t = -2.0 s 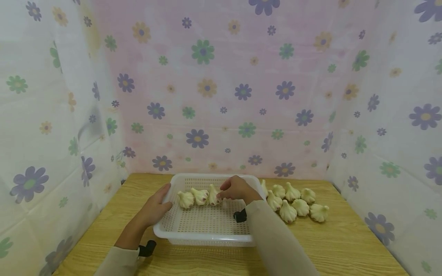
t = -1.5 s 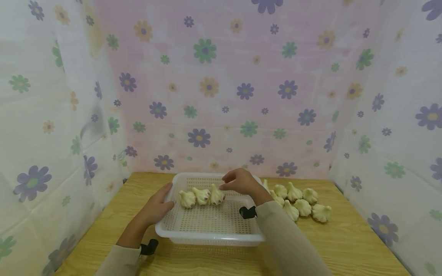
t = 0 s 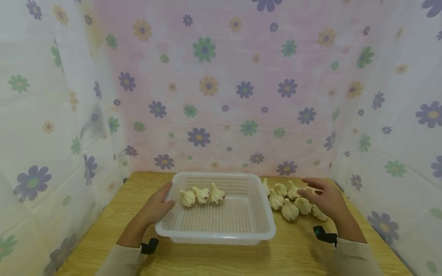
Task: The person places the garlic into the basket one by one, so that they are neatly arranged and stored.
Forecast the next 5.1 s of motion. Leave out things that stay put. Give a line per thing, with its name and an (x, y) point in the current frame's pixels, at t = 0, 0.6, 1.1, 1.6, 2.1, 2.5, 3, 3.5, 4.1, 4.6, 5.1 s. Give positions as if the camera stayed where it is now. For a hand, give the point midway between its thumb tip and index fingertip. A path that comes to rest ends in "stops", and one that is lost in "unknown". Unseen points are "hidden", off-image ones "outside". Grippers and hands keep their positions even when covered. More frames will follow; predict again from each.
white garlic bulb: (319, 212) (319, 212) (319, 212) (319, 212) (320, 211) (320, 209) (321, 202) (306, 190) (282, 178) (261, 174) (243, 179)
right hand: (305, 186) (325, 193) (325, 201) (325, 205) (324, 208) (324, 207) (325, 200) (310, 188) (288, 177) (266, 175) (250, 181)

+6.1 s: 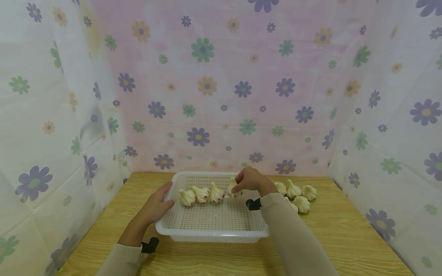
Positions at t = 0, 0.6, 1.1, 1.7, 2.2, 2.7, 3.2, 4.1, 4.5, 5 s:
white garlic bulb: (234, 189) (231, 194) stops
right hand: (242, 188) (239, 193) (239, 193) (238, 193) (236, 197) (235, 189) (239, 180) (290, 181) (302, 186) (306, 194)

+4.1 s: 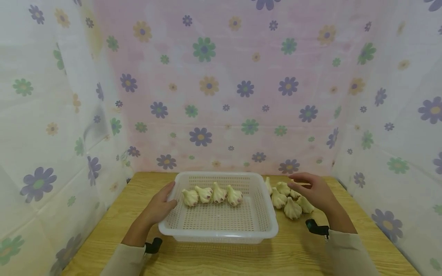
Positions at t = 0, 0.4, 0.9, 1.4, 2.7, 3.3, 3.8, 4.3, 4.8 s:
white garlic bulb: (306, 205) (306, 205) (306, 205) (306, 205) (306, 204) (307, 203) (307, 201) (306, 197) (304, 191)
right hand: (294, 181) (306, 187) (310, 194) (310, 198) (308, 203) (309, 203) (312, 199) (311, 195) (309, 189)

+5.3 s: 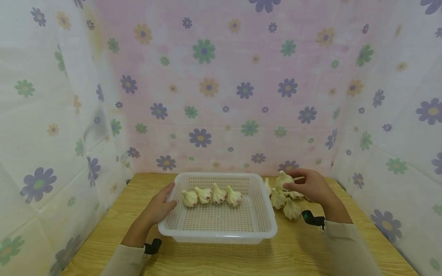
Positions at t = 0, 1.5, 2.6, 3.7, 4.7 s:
white garlic bulb: (285, 182) (228, 190) (206, 202) (191, 210) (187, 210)
right hand: (290, 180) (232, 188) (212, 199) (199, 207) (196, 207)

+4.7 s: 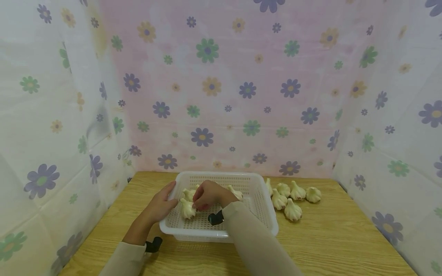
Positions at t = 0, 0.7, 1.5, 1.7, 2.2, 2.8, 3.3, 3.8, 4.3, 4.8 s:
right hand: (197, 206) (203, 196) (239, 186) (254, 185) (285, 191) (296, 200) (295, 206) (296, 210) stops

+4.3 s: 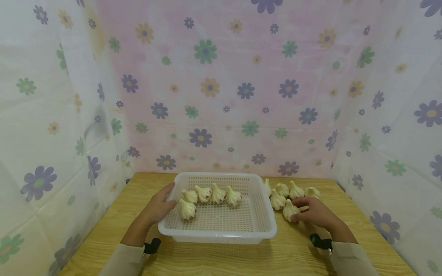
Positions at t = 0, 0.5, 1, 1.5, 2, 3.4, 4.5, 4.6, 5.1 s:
white garlic bulb: (291, 212) (293, 209) (295, 204) (292, 200) (284, 190) (238, 187) (209, 199) (209, 200) (208, 206)
right hand: (296, 211) (298, 208) (299, 204) (296, 199) (289, 189) (244, 186) (216, 198) (216, 199) (216, 204)

